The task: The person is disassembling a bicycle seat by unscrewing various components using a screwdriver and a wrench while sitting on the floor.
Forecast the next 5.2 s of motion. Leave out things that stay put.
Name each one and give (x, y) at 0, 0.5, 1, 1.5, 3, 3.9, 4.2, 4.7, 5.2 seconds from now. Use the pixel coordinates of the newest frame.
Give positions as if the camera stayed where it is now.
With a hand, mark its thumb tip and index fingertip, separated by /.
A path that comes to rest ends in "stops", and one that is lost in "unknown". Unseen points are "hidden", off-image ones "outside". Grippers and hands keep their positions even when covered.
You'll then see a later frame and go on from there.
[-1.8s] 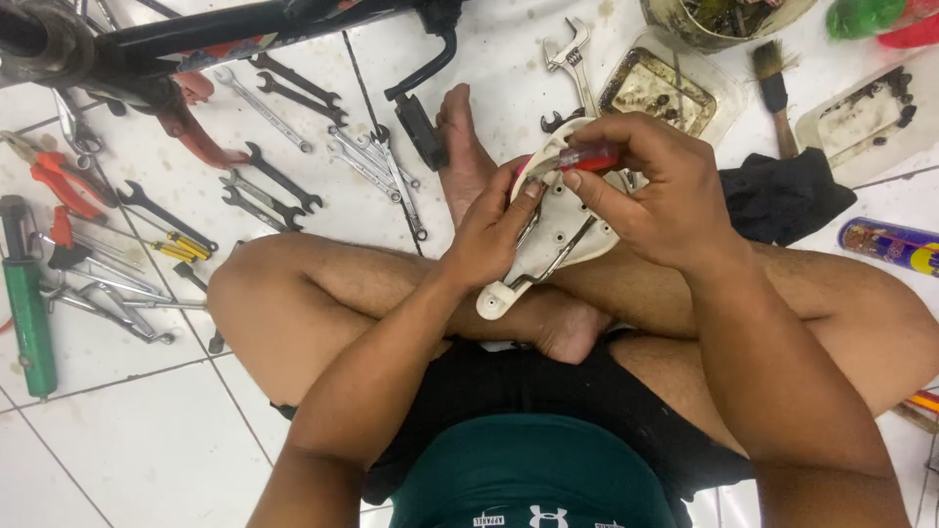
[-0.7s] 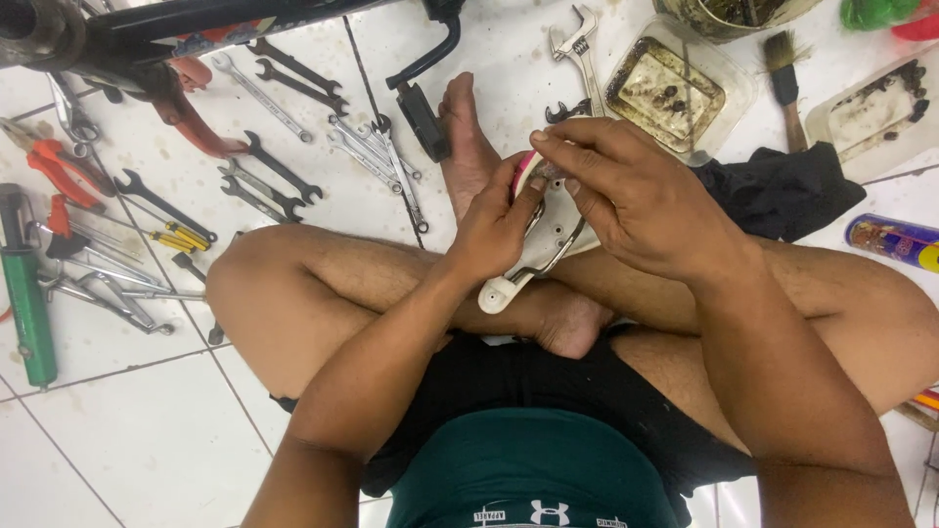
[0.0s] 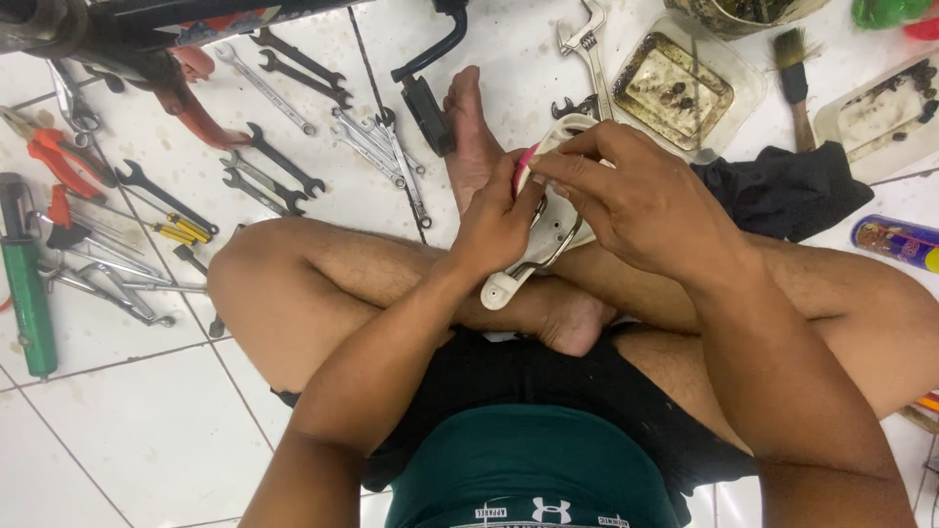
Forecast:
white and pink bicycle seat: (552, 217) (549, 222) (546, 223) (547, 220) (527, 202) stops
red-handled screwdriver: (558, 176) (552, 169) (558, 174) (546, 168) (541, 160) (537, 157) (544, 156) (541, 148) (545, 146)
left hand: (535, 182)/(534, 154) (531, 187)/(530, 153) (533, 184)/(536, 162) (533, 177)/(535, 157) (519, 165)/(518, 146) (524, 169)/(517, 141) stops
right hand: (568, 190)/(535, 164) (546, 180)/(532, 147) (541, 181)/(536, 147) (559, 181)/(541, 141) (535, 175)/(533, 144) (540, 160)/(552, 146) (533, 166)/(570, 158) (531, 145)/(570, 143) (527, 161)/(563, 140)

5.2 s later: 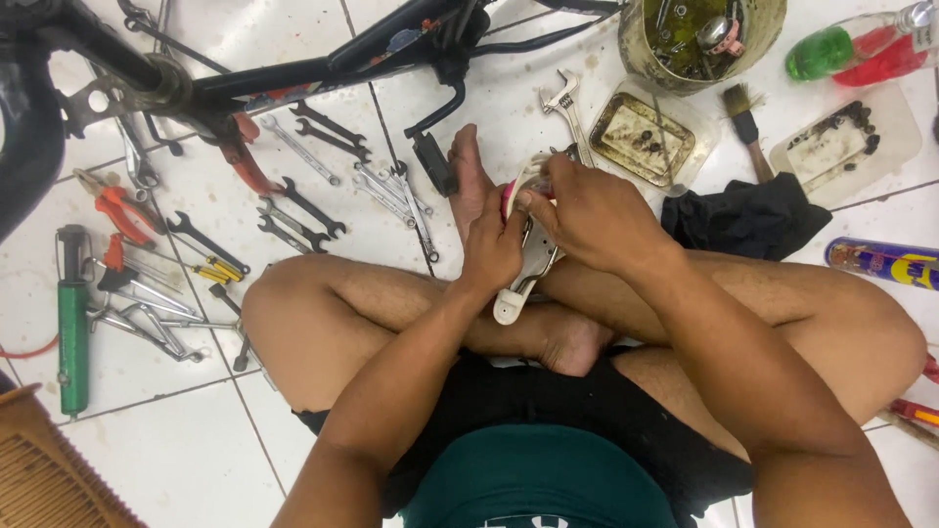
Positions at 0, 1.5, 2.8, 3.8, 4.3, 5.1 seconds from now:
white and pink bicycle seat: (534, 238) (534, 237) (518, 255) (512, 255) (508, 255) (513, 263)
left hand: (522, 208)/(516, 185) (526, 210)/(516, 185) (501, 229)/(489, 202) outside unknown
right hand: (525, 198)/(555, 182) (536, 208)/(549, 192) (512, 231)/(514, 209) (511, 225)/(507, 210) (498, 215)/(521, 205) (506, 240)/(518, 218)

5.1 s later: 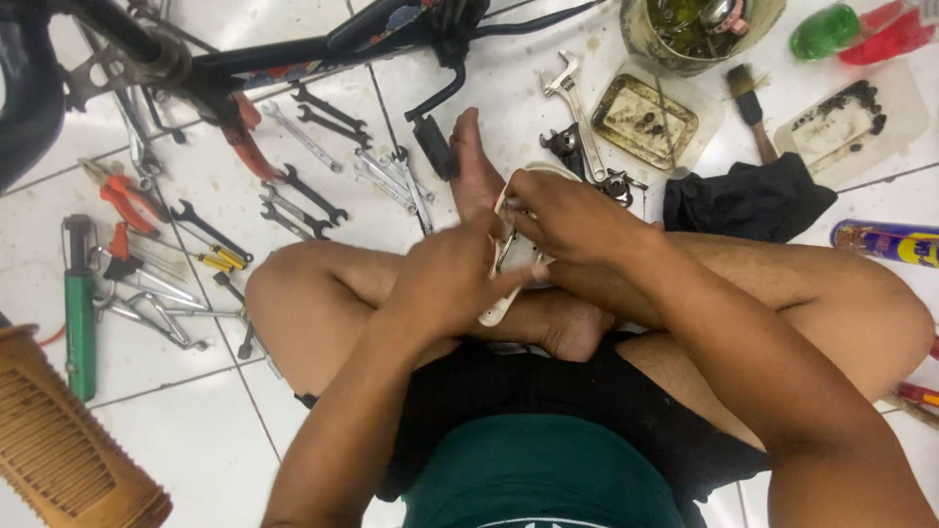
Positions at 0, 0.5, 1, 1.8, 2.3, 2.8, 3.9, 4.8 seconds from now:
white and pink bicycle seat: (516, 246) (507, 233) (509, 220) (501, 223) (486, 194) (476, 185) (507, 219) (504, 235)
red-handled screwdriver: hidden (514, 188) (510, 189) (517, 195) (531, 192) (526, 203) (560, 184) (518, 197)
left hand: (538, 275)/(496, 243) (521, 246)/(492, 214) (504, 237)/(506, 186) (512, 235)/(509, 183) (518, 227)/(473, 159) (509, 224)/(447, 148) (496, 225)/(487, 187) (524, 249)/(497, 194)
right hand: (509, 224)/(522, 202) (518, 201)/(513, 180) (511, 210)/(506, 180) (505, 206)/(510, 180) (505, 193)/(509, 192) (510, 197)/(498, 213) (543, 200)/(537, 174) (513, 208)/(514, 189)

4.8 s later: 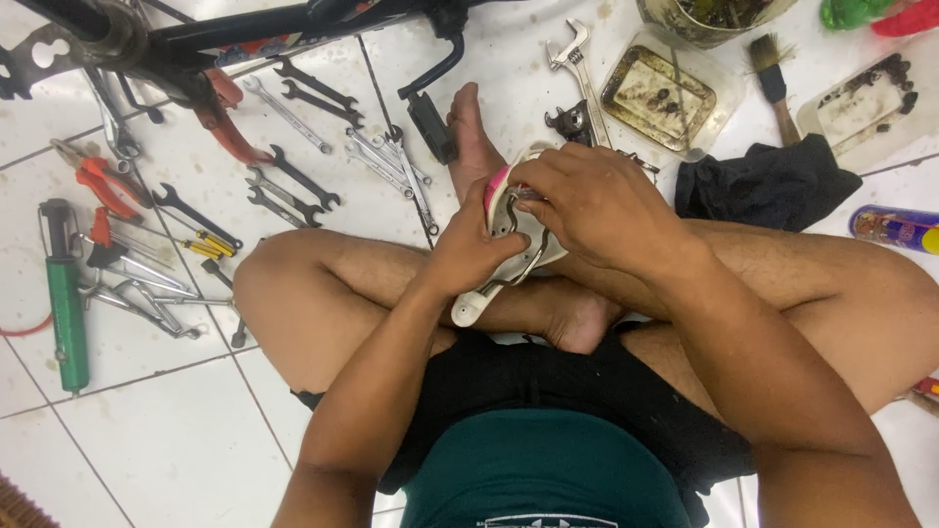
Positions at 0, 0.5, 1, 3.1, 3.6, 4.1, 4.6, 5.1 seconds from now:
white and pink bicycle seat: (512, 227) (496, 184) (491, 183) (533, 193) stops
left hand: (533, 243)/(505, 180) (526, 188)/(464, 114) (518, 209)/(461, 156) unknown
right hand: (520, 203)/(522, 182) (505, 173)/(528, 167) (501, 189)/(505, 170) (836, 141)/(819, 128) (803, 110)/(805, 101) (796, 122)/(795, 114) (805, 128)/(801, 122) (807, 121)/(810, 117)

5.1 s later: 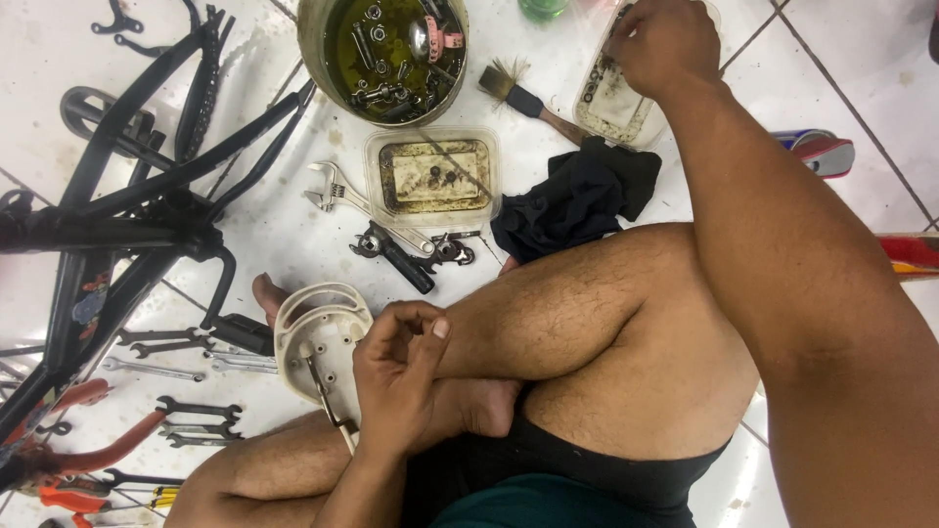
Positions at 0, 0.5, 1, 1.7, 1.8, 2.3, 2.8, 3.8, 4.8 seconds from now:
white and pink bicycle seat: (326, 352) (326, 352) (326, 352) (354, 326) (354, 326) (328, 318) (312, 308) (292, 304) (314, 298)
red-handled screwdriver: hidden hidden (508, 163) (398, 274) (399, 269) (378, 290) (373, 279) (373, 295) (384, 268)
left hand: (444, 331)/(444, 321) (459, 296)/(456, 291) (395, 343)/(386, 335) (340, 337)/(344, 330) (334, 340)/(343, 332) (361, 347)/(347, 325) (262, 395)/(324, 296) (332, 350)/(312, 308) (364, 349)/(351, 313)
right hand: (622, 52)/(623, 44) (626, 43)/(619, 44) (488, 191)/(485, 183) (383, 297)/(380, 290) (387, 294)/(383, 287) (360, 318)/(361, 311) (351, 311)/(343, 302) (349, 320)/(341, 313) (367, 278)/(363, 273)

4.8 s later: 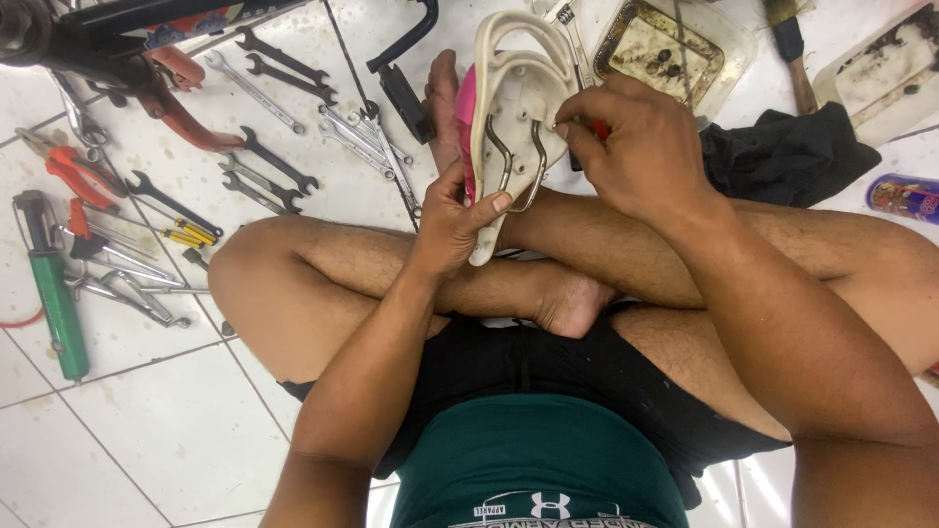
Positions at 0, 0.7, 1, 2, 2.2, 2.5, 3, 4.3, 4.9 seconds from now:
white and pink bicycle seat: (512, 117) (504, 125) (503, 122) (499, 120) (497, 117) stops
red-handled screwdriver: (599, 129) (602, 103) (598, 90) (571, 109) (573, 115) (578, 107) stops
left hand: (510, 203)/(502, 164) (488, 181)/(498, 165) (486, 177)/(497, 163) (488, 177)/(495, 157) (496, 180)/(497, 152) (504, 187)/(492, 150) (498, 186)/(490, 152) stops
right hand: (572, 130)/(569, 124) (610, 127)/(578, 80) (579, 111)/(591, 67) (560, 130)/(563, 90) (570, 132)/(564, 99) (563, 120)/(575, 92) (571, 123)/(579, 78) (563, 128)/(584, 106) (556, 123)/(581, 93)

